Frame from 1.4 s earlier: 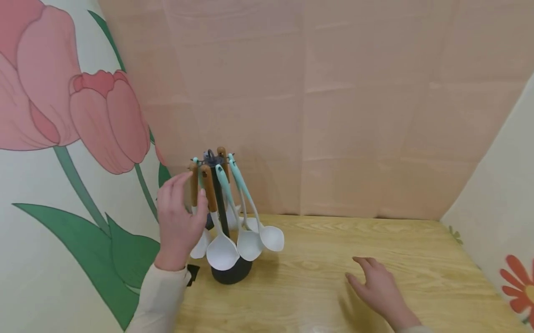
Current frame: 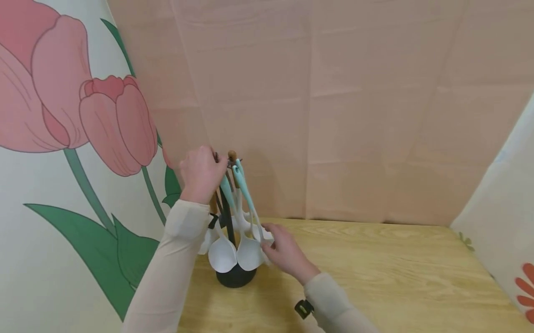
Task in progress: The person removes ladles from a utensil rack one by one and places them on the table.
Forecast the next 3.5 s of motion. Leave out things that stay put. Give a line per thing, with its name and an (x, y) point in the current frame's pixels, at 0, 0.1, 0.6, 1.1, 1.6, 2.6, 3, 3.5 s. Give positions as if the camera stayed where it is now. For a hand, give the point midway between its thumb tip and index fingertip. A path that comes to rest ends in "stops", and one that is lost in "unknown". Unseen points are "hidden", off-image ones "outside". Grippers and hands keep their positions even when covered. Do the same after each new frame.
white ladle with teal handle: (256, 220) (255, 222) (246, 230) (245, 234) (246, 234) (251, 236) (258, 239) (268, 247)
right hand: (272, 234) (269, 234) (257, 245) (256, 245) (256, 246) (260, 248) (267, 250) (276, 256)

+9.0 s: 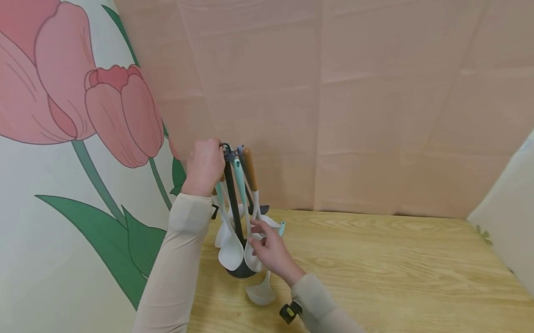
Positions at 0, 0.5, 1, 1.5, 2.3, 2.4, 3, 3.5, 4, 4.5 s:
white ladle with teal handle: (248, 218) (251, 221) (252, 224) (253, 227) (255, 227) (256, 227) (258, 227) (259, 229) (266, 231) (272, 232)
right hand: (259, 230) (260, 234) (260, 237) (260, 240) (262, 239) (263, 239) (263, 239) (266, 240) (273, 242) (279, 242)

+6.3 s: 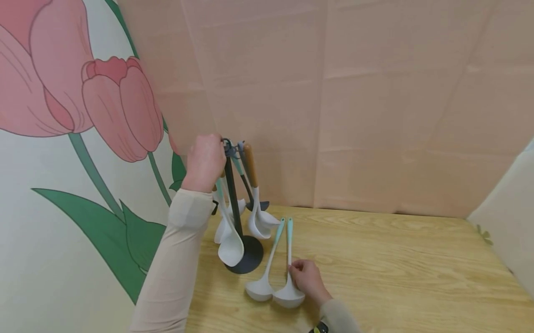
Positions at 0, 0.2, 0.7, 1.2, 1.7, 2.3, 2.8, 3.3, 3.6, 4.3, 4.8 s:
right hand: (298, 268) (298, 269) (300, 268) (300, 268) (301, 268) (300, 267) (299, 267) (299, 265) (299, 258) (272, 227) (264, 213)

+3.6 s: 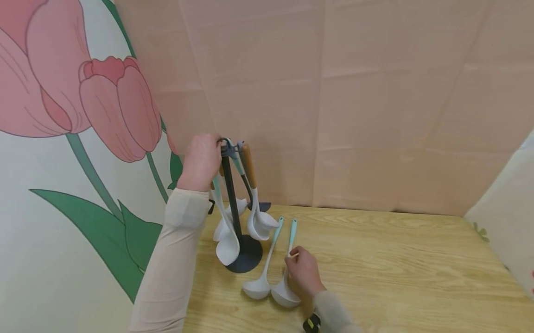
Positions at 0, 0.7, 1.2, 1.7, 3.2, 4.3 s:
white ladle with wooden handle: (255, 195) (255, 195) (255, 195) (251, 199) (250, 202) (245, 214)
right hand: (298, 257) (271, 226) (263, 213) (261, 212) (258, 216) (251, 226)

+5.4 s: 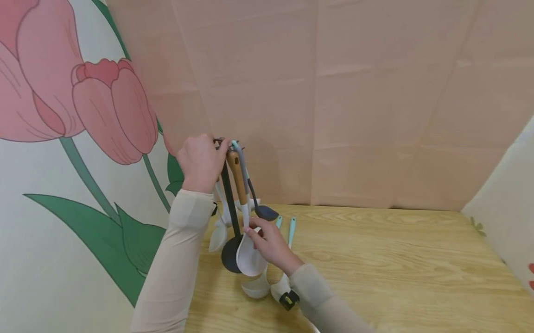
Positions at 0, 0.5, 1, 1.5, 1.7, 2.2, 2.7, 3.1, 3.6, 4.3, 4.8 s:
white ladle with wooden handle: (245, 215) (246, 216) (245, 218) (252, 219) (262, 221) (285, 229) (308, 242) (316, 256) (313, 259) stops
right hand: (252, 228) (253, 229) (252, 231) (260, 232) (269, 233) (292, 239) (315, 250) (324, 261) (322, 265) (322, 266) (326, 263)

